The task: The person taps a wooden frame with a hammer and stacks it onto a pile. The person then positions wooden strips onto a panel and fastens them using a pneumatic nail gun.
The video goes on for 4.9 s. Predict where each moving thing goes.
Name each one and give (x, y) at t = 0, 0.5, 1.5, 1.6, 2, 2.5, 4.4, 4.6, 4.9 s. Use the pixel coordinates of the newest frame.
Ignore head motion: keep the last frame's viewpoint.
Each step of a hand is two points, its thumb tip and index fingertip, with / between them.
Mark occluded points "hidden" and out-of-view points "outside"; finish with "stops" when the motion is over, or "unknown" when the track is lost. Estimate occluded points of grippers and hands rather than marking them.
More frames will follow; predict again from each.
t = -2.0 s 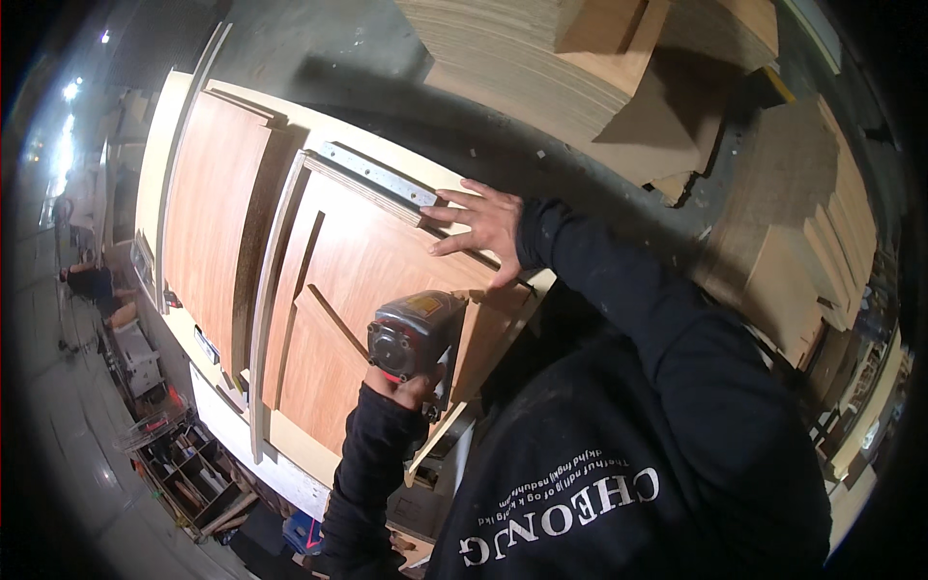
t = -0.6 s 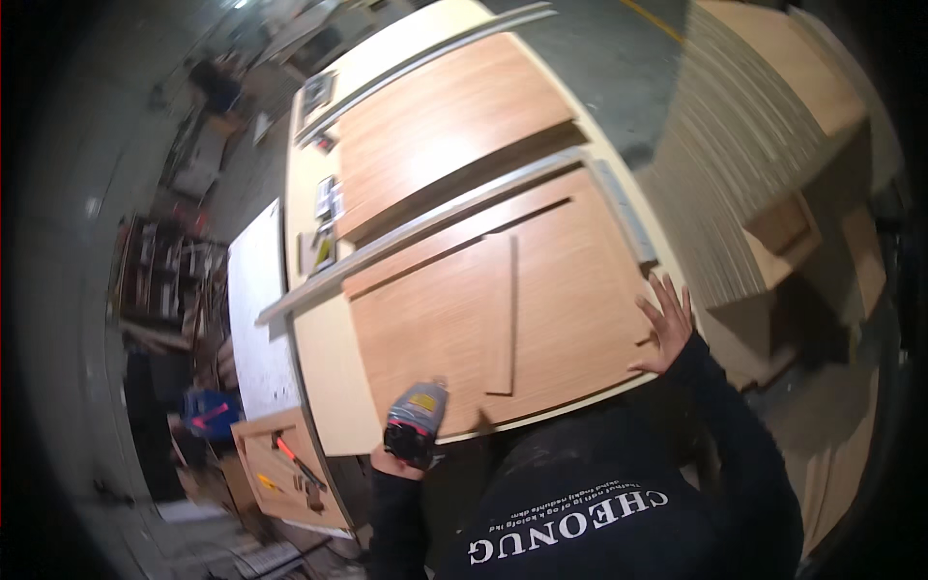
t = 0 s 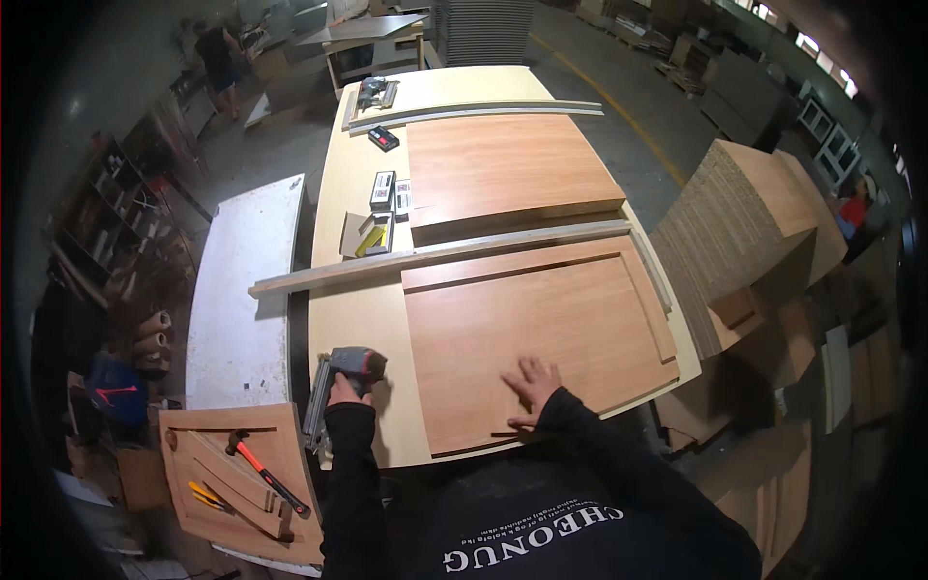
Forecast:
short flat wooden strip: (516, 354) (441, 362) (442, 347) (436, 356) (428, 357) (438, 355) (437, 356) (429, 354) (441, 358)
left hand: (368, 399)/(341, 380) (464, 451)/(431, 407) (460, 425)/(434, 393) (457, 430)/(431, 395) (453, 438)/(429, 400) stops
right hand: (511, 421)/(506, 372) (465, 421)/(453, 366) (458, 399)/(458, 344) (453, 388)/(459, 341) unknown

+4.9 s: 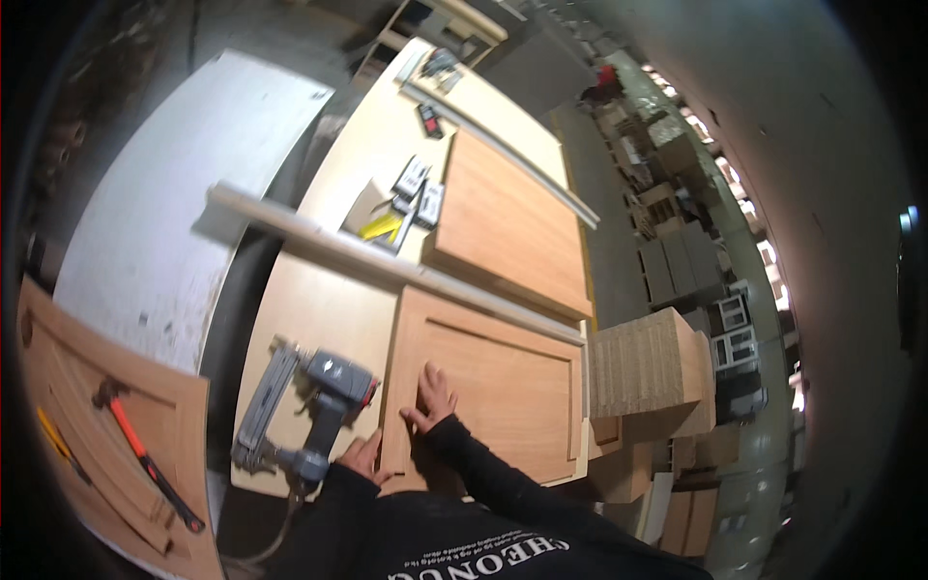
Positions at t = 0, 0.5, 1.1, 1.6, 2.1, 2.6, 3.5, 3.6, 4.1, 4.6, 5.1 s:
short flat wooden strip: (406, 394) (392, 377) (378, 391) (395, 388) (398, 388) (402, 387) (403, 390) (403, 388) (397, 370) (404, 394) (405, 393)
left hand: (390, 478)/(377, 432) (405, 418)/(400, 379) (376, 316)/(373, 304) (389, 317)/(383, 308) (392, 315)/(384, 307) (395, 316)/(388, 307) (395, 314)/(389, 305) (393, 315)/(388, 306) (436, 393)/(430, 365) (390, 479)/(378, 453) (391, 473)/(378, 456)
right hand: (398, 413)/(419, 370) (383, 404)/(404, 365) (373, 411)/(394, 371) (388, 412)/(407, 368) unknown

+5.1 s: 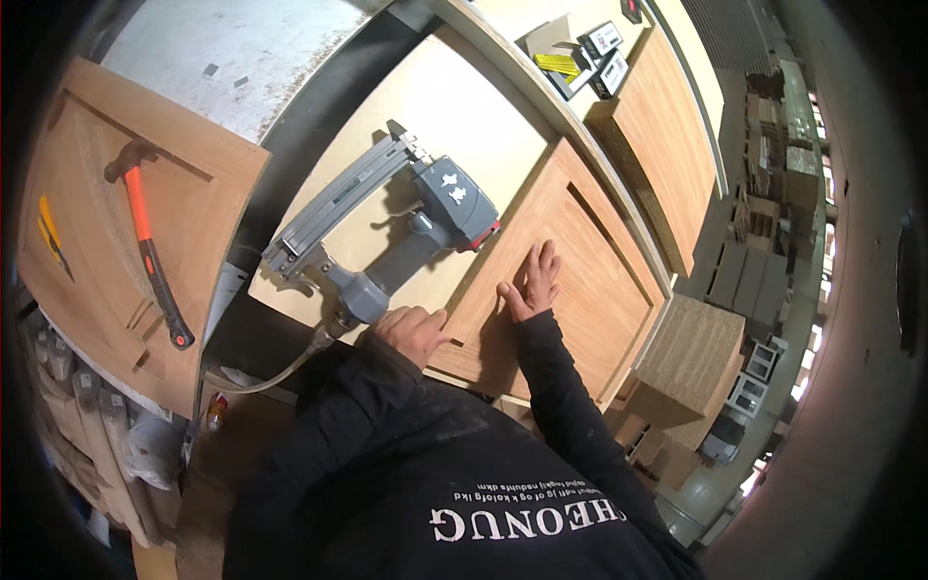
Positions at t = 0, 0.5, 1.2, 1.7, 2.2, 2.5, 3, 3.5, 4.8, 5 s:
grey pneumatic nail gun: (383, 228) (383, 228) (384, 201) (427, 140) (557, 136) (571, 142) (563, 143) (558, 111) (512, 112) (469, 144)
short flat wooden strip: (506, 255) (495, 253) (483, 237) (485, 230) (474, 225) (476, 224) (480, 231) hidden (479, 228) (482, 232)
left hand: (445, 340)/(441, 314) (436, 332)/(430, 309) (387, 269)/(378, 184) (407, 190)/(414, 160) (550, 157)/(549, 139) (567, 158)/(563, 146) (558, 158)/(556, 145) (552, 133)/(548, 123) (507, 143)/(501, 125) (453, 175)/(456, 137)

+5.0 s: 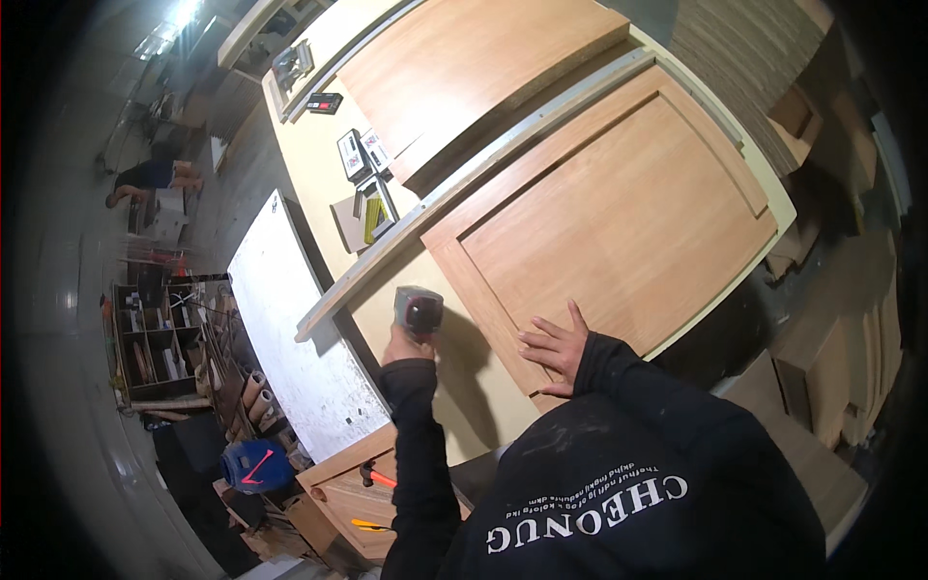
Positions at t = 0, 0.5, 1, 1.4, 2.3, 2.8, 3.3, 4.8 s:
grey pneumatic nail gun: (416, 316) (420, 350) stops
left hand: (429, 339)/(407, 328) (534, 378)/(487, 356) (560, 380)/(508, 345) (557, 384)/(511, 348) (553, 386)/(510, 347) (555, 385)/(510, 347) (553, 385)/(509, 345) (558, 378)/(527, 358)
right hand: (547, 390)/(527, 351) (533, 358)/(523, 309) (506, 302)/(494, 250) (506, 304)/(492, 253) (506, 305)/(493, 253) (506, 304)/(492, 253) (507, 301)/(492, 247) (568, 370)/(541, 320)

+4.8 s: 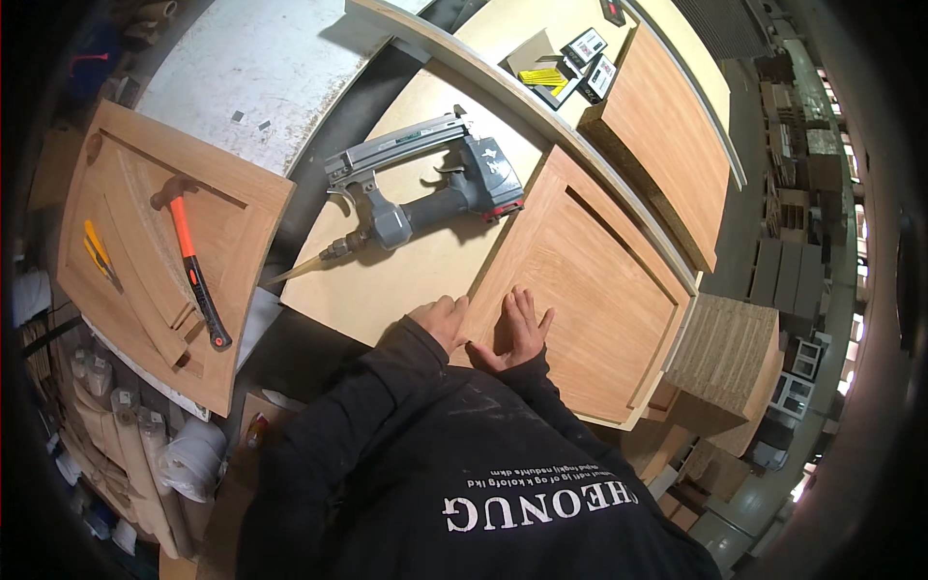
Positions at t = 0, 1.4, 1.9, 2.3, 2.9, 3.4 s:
grey pneumatic nail gun: (428, 181) (426, 178) (514, 141) (551, 147) (549, 147) (553, 130)
left hand: (462, 341)/(463, 300) (433, 216)/(441, 152) (496, 164)/(503, 151) (533, 162)/(533, 152) (533, 160)/(534, 149) (536, 144)/(539, 133)
right hand: (473, 345)/(512, 295) (464, 342)/(495, 297) (459, 339)/(485, 294) stops

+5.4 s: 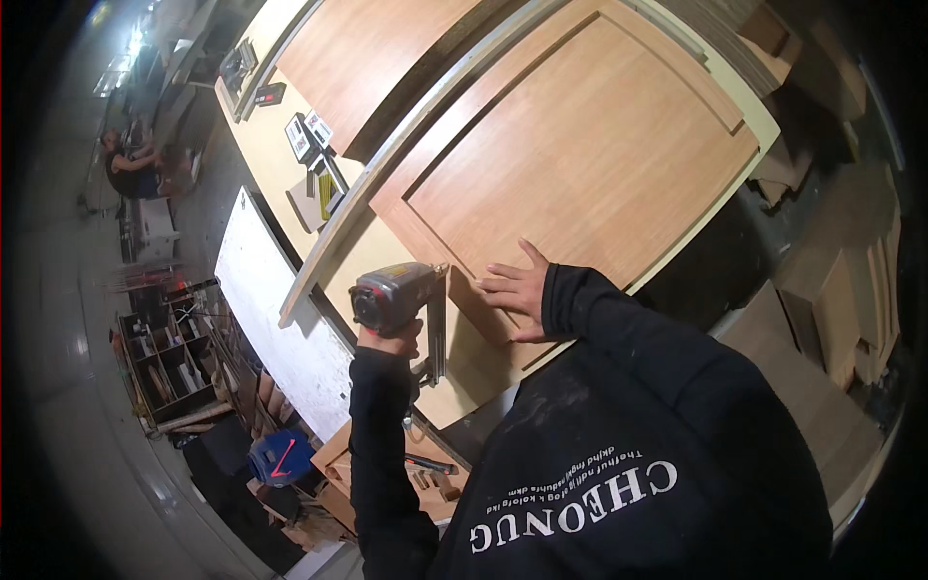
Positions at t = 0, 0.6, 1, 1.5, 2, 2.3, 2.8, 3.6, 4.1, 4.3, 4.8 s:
grey pneumatic nail gun: (402, 304) (390, 314) (402, 329) (465, 366) (465, 365) (467, 364) (442, 376) (405, 361) (393, 278) (419, 276) (458, 262)
left hand: (418, 320)/(409, 299) (406, 329)/(399, 314) (424, 347)/(410, 321) (476, 395)/(469, 365) (476, 393)/(470, 361) (476, 390)/(468, 362) (461, 401)/(451, 364) (433, 387)/(419, 364) (386, 379)/(334, 349) (451, 371)/(361, 338) (476, 364)/(410, 345)
right hand: (519, 333)/(491, 298) (518, 332)/(490, 295) (518, 333)/(491, 296) (520, 329)/(491, 294) (520, 330)/(489, 295) (520, 331)/(489, 294) (517, 335)/(488, 295) (513, 330)/(487, 283) (452, 367)/(427, 333) (479, 367)/(449, 336) (501, 328)/(488, 307)

